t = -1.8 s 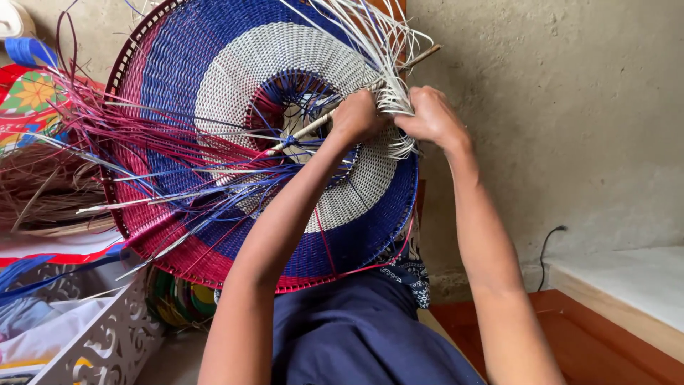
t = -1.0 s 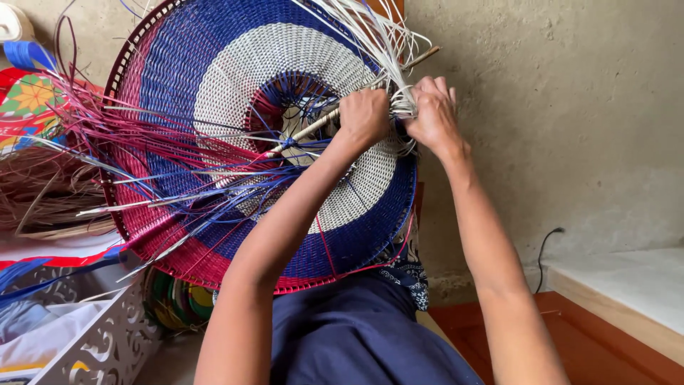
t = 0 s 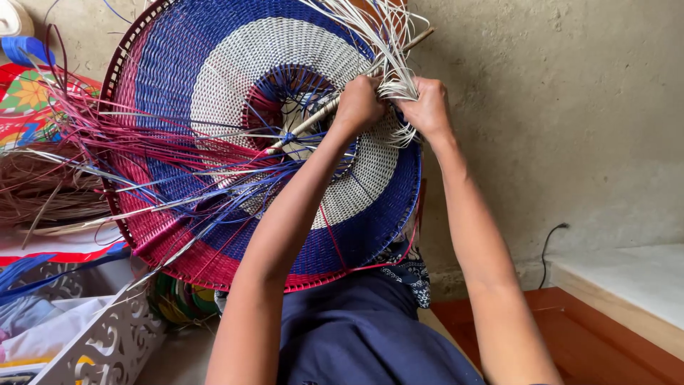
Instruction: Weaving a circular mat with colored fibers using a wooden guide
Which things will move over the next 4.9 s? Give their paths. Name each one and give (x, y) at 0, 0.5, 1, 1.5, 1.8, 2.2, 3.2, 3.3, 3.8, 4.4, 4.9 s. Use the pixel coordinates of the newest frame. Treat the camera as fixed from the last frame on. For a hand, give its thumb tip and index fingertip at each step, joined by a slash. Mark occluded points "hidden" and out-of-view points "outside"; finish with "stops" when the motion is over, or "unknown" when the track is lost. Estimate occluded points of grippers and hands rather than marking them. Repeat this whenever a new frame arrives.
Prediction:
bundle of white fibers: (395, 64) (396, 65) (402, 86) (413, 96) (459, 75) (403, 88) (402, 85) (397, 79) (404, 85) (398, 88) (412, 93)
left hand: (385, 101)/(384, 86) (382, 108)/(381, 98) (385, 128)/(376, 124) (386, 126)/(374, 122) (381, 131)/(373, 124) (387, 124)/(373, 124) (392, 130)/(376, 126) (393, 137)/(380, 125) (388, 123)/(375, 118) (390, 126)/(378, 118) (391, 124)/(380, 121)
right hand: (395, 93)/(401, 101) (389, 94)/(395, 95) (387, 139)/(396, 130) (449, 163)/(405, 99) (434, 105)/(447, 69) (386, 120)/(392, 113) (393, 115)/(398, 135) (388, 108)/(395, 125) (388, 122)/(395, 121) (396, 148)/(411, 151) (409, 143)/(419, 151)

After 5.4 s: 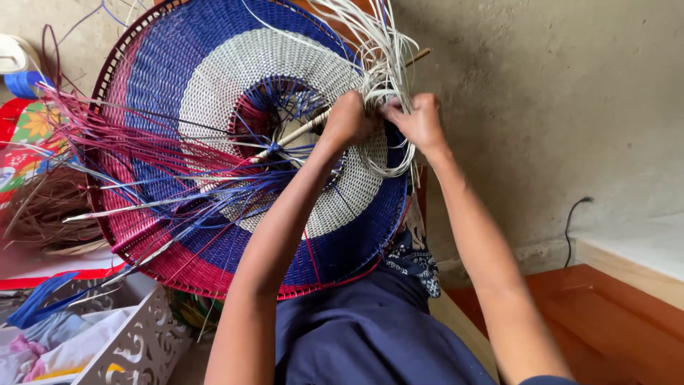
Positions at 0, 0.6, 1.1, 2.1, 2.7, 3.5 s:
bundle of white fibers: (392, 75) (407, 76) (389, 80) (396, 75) (411, 73) (468, 64)
left hand: (376, 119)/(365, 114) (381, 123)/(364, 114) (373, 115)/(360, 112) (372, 111)/(365, 109) (384, 86)/(397, 58) (454, 34)/outside
right hand: (384, 108)/(391, 108) (391, 100)/(401, 101) (381, 131)/(399, 139) (388, 115)/(396, 115) (395, 120)/(399, 79) (459, 120)/(464, 98)

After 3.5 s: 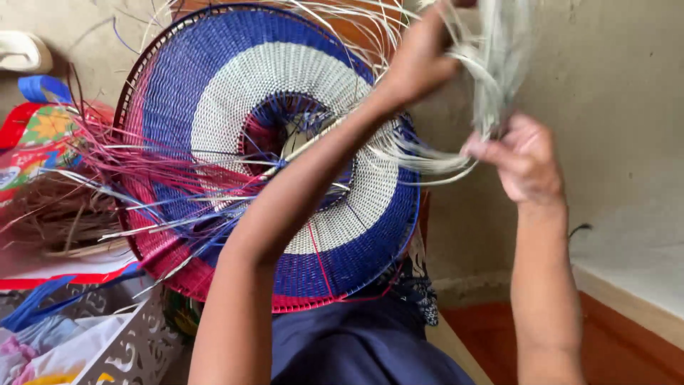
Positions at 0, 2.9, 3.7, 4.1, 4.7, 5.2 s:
round blue, white and red woven mat with wooden guide stick: (269, 153) (269, 153) (253, 159) (247, 160) (253, 164) (256, 169)
bundle of white fibers: (489, 91) (364, 72) (354, 84) (348, 68) (329, 64) outside
left hand: (476, 59)/(488, 1) (288, 4)/outside (321, 142)/(315, 137) (322, 140)/(312, 139) (308, 148)/(307, 150) (305, 149)/(302, 153)
right hand: (475, 147)/(482, 125) (487, 239)/(501, 234) (375, 116)/(374, 110) (331, 119)/(347, 116) (313, 124)/(346, 78) outside

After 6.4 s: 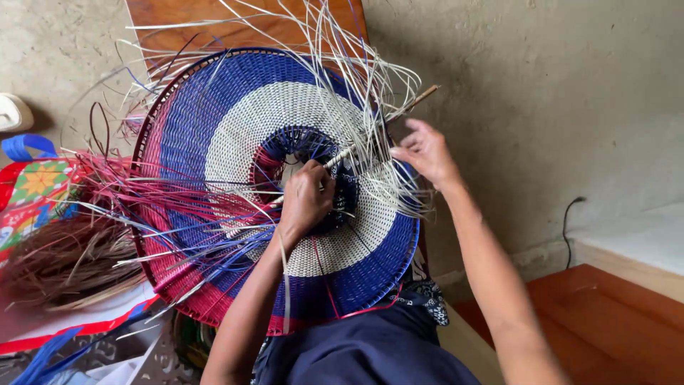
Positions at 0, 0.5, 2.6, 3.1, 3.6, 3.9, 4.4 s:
round blue, white and red woven mat with wooden guide stick: (278, 189) (266, 196) (287, 196) (284, 197) (275, 206) (272, 202) (270, 204)
bundle of white fibers: (374, 123) (354, 115) (333, 161) stops
left hand: (331, 184)/(324, 188) (330, 185)/(321, 189) (321, 166)/(314, 166) (315, 161)/(308, 162) (302, 165)/(299, 171) stops
right hand: (392, 156)/(408, 121) (351, 156)/(362, 157) unknown

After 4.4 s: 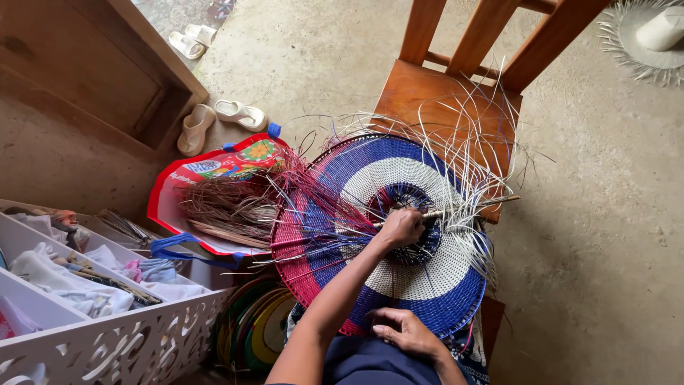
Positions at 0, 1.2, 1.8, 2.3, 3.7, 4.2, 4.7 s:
bundle of white fibers: (467, 203) (467, 203) (465, 224) (473, 229) (474, 287) (480, 214) (481, 199)
left hand: (418, 226)/(414, 231) (422, 230)/(416, 230) (423, 233)/(416, 231) (484, 239)/(492, 217) (474, 298)/(495, 261) (485, 237)/(487, 234) (485, 219)/(481, 208)
right hand: (377, 330)/(367, 317) (427, 262)/(466, 219) (481, 254)/(486, 249) (483, 268)/(486, 251) outside (499, 266)/(498, 260) (486, 259)/(486, 253)

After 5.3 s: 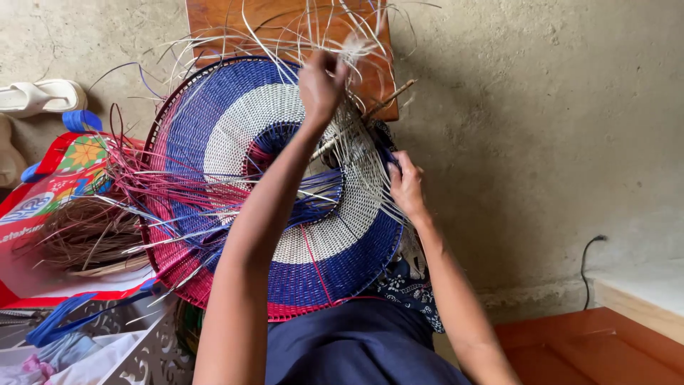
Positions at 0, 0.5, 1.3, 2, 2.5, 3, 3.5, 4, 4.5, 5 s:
bundle of white fibers: (351, 86) (356, 90) (364, 96) stops
single blue fiber strand: hidden hidden (386, 144) (408, 166) (410, 174) (452, 150) (496, 124) (443, 132) (414, 132) hidden
right hand: (393, 167)/(391, 159) (390, 165)/(388, 157) (387, 143)/(383, 139) (397, 141)/(397, 139) (386, 146)/(386, 144) (394, 158)/(387, 147) (533, 127)/(531, 124) (490, 115)/(480, 113) (394, 166)/(393, 172) (390, 165)/(384, 147)

